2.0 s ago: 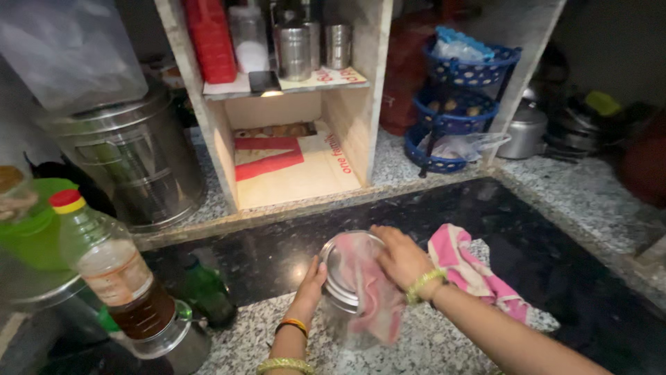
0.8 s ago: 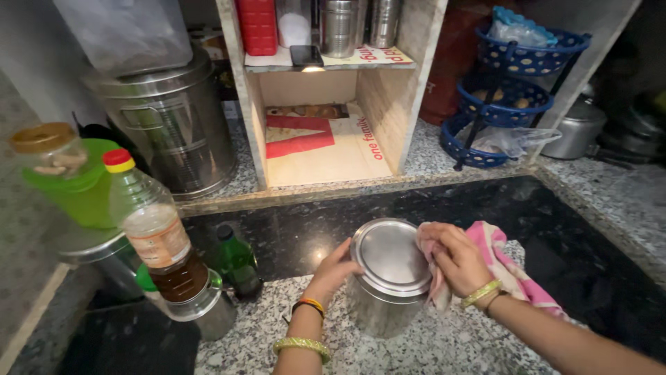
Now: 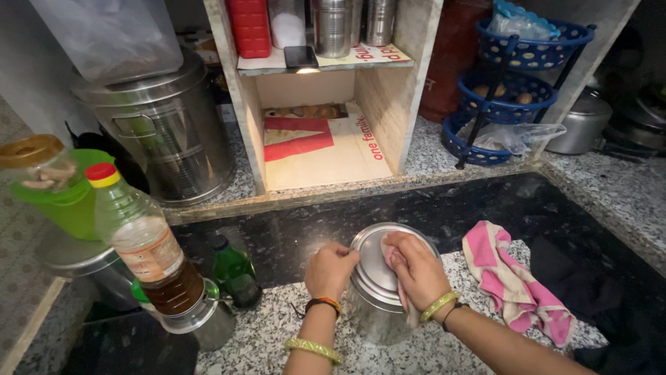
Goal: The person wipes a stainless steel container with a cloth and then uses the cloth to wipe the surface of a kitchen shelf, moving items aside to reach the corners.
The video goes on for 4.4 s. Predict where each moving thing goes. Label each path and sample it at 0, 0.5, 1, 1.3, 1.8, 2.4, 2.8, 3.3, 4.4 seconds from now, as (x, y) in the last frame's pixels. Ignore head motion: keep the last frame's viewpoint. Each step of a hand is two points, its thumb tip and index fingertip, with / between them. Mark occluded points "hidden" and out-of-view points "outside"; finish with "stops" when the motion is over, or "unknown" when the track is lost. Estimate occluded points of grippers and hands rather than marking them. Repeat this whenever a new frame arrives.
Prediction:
pale pink wiping cloth: (401, 276) (400, 278) (402, 265) (425, 270) (393, 286) (431, 288) (393, 291) (408, 266) (449, 235)
lidded stainless steel container: (389, 280) (389, 278) (391, 277) (390, 278) (390, 276) (393, 275) (391, 274) (388, 275) (409, 272)
left hand: (356, 253)/(348, 254) (380, 281)/(355, 246) (386, 299)/(344, 247) (386, 297)/(345, 247) (383, 298)/(343, 247) (385, 295)/(348, 247) (382, 293)/(346, 250) (382, 293)/(342, 243) (434, 242)/(413, 224)
right hand: (394, 257)/(386, 241) (395, 260)/(388, 242) (377, 236)/(368, 215) (416, 250)/(420, 219) (373, 259)/(360, 238) (433, 287)/(410, 261) (367, 263)/(344, 243) (412, 226)/(423, 230) (456, 228)/(452, 211)

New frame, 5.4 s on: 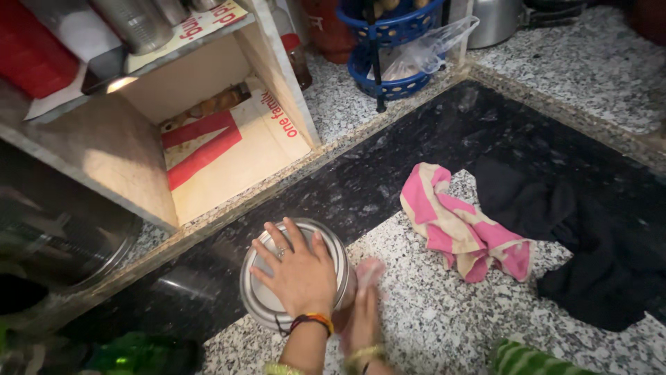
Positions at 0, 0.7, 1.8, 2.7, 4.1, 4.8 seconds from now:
pale pink wiping cloth: (364, 281) (343, 231) (313, 215) (301, 238) (292, 218) (272, 242)
lidded stainless steel container: (300, 281) (309, 263) (324, 284) (280, 259) (268, 266) (276, 270)
left hand: (316, 235)/(284, 218) (338, 257)/(336, 220) (330, 309)/(350, 265) (285, 249)/(272, 227) (238, 256)/(212, 252) (233, 263)/(219, 252)
right hand: (368, 282)/(357, 272) (345, 231)/(334, 235) (324, 209)/(312, 215) (298, 261)/(294, 239) (266, 207)/(279, 191) (252, 267)/(240, 240)

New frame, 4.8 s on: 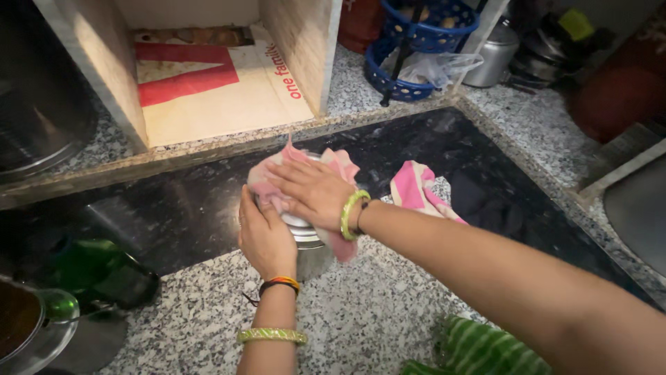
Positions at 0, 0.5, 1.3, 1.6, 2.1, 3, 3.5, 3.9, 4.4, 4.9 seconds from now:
pale pink wiping cloth: (307, 187) (308, 178) (314, 205) (309, 199) (325, 211) (301, 170) (355, 225) (358, 201) (349, 227) (339, 254)
left hand: (264, 197)/(243, 185) (264, 197)/(241, 186) (259, 198)/(256, 185) (258, 194)/(259, 182) (257, 197)/(255, 188) (300, 188)/(266, 177) (332, 193)/(255, 183) (339, 190)/(280, 160) (327, 209)/(313, 164) (319, 185)/(270, 158)
right hand: (283, 206)/(271, 178) (293, 140)/(302, 144) (290, 217)/(279, 189) (281, 172)/(282, 154) (319, 209)/(328, 174) (287, 162)/(300, 160) (353, 226)/(363, 208) (364, 197)/(353, 187) (323, 193)/(302, 202) (335, 235)/(321, 228)

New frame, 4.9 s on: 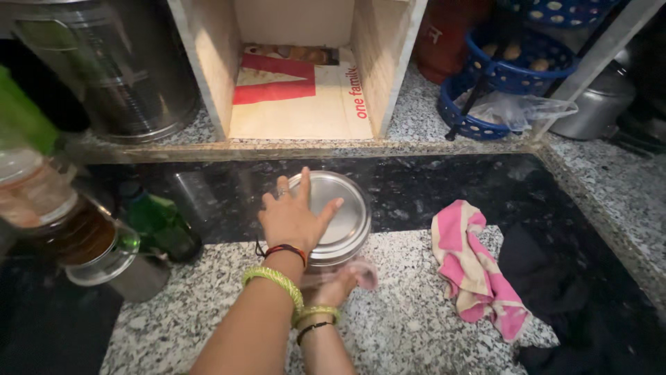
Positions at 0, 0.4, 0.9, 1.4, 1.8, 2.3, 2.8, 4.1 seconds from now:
pale pink wiping cloth: (352, 274) (326, 199) (328, 175) (344, 237) (350, 213) (348, 219) (343, 252) (326, 254)
lidded stainless steel container: (323, 229) (312, 243) (310, 235) (310, 244) (314, 257) (309, 252) (306, 257) (298, 252)
left hand: (341, 203)/(305, 168) (331, 228)/(311, 178) (328, 223)/(316, 158) (332, 231)/(305, 184) (313, 206)/(287, 176) (329, 219)/(289, 185) (311, 184)/(306, 190) (228, 207)/(273, 212)
right hand: (350, 254)/(343, 244) (333, 209)/(338, 192) (323, 183)/(332, 177) (343, 253)/(364, 232) (311, 231)/(314, 208) (327, 190)/(322, 200) (297, 270)/(309, 236) (263, 282)/(269, 247)

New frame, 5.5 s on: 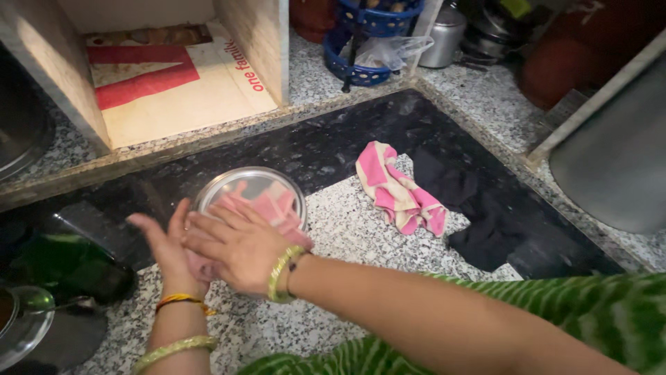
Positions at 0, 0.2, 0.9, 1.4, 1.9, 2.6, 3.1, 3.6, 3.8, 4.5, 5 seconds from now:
pale pink wiping cloth: (255, 217) (237, 213) (272, 237) (255, 238) (251, 229) (249, 162) (244, 197) (235, 176) (256, 175) (234, 184) (277, 175)
left hand: (133, 222)/(189, 204) (124, 226)/(189, 206) (183, 210)/(189, 201) (180, 208)/(196, 196) (183, 208)/(195, 198) (193, 182)/(192, 181) (173, 186)/(197, 187) (195, 196)/(187, 191) (190, 196)/(190, 198) (214, 184)/(205, 168) (307, 183)/(265, 146)
right hand: (218, 269)/(191, 235) (192, 240)/(183, 214) (267, 198)/(279, 164) (216, 257)/(204, 217) (224, 196)/(232, 159) (269, 168)/(258, 135) (229, 247)/(228, 211) (233, 193)/(232, 164) (264, 197)/(266, 166) (240, 235)/(222, 218) (274, 225)/(258, 185)

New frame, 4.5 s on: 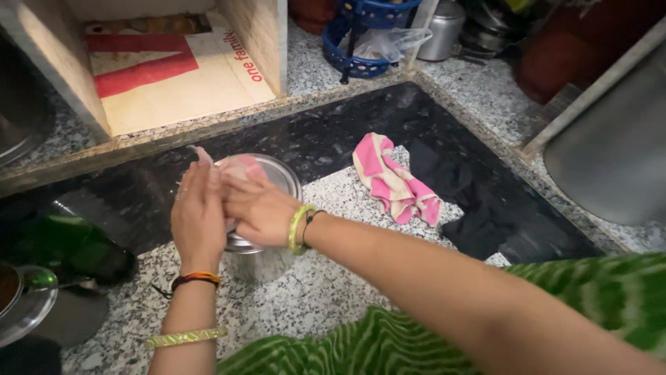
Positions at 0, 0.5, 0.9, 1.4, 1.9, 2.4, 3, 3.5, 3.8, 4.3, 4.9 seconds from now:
pale pink wiping cloth: (234, 175) (277, 167) (277, 198) (210, 180) (237, 158) (272, 188) (247, 170) (294, 182) (270, 203) (249, 192) (298, 178)
lidded stainless steel container: (255, 216) (250, 224) (250, 225) (254, 217) (257, 223) (271, 228) (273, 224) (283, 226) (279, 229) (276, 222) (280, 226)
left hand: (214, 173)/(206, 158) (306, 175)/(265, 139) (292, 214)/(261, 177) (214, 190)/(180, 177) (248, 160)/(219, 152) (275, 210)/(260, 187) (239, 182)/(214, 178) (308, 209)/(289, 188) (269, 241)/(251, 208) (223, 199)/(209, 193) (316, 184)/(309, 172)
right hand: (239, 225)/(222, 208) (273, 215)/(258, 176) (270, 254)/(259, 216) (222, 227)/(205, 204) (238, 189)/(225, 163) (264, 229)/(264, 198) (240, 194)/(226, 172) (300, 213)/(302, 188) (269, 246)/(264, 212) (222, 219)/(209, 194) (301, 197)/(313, 172)

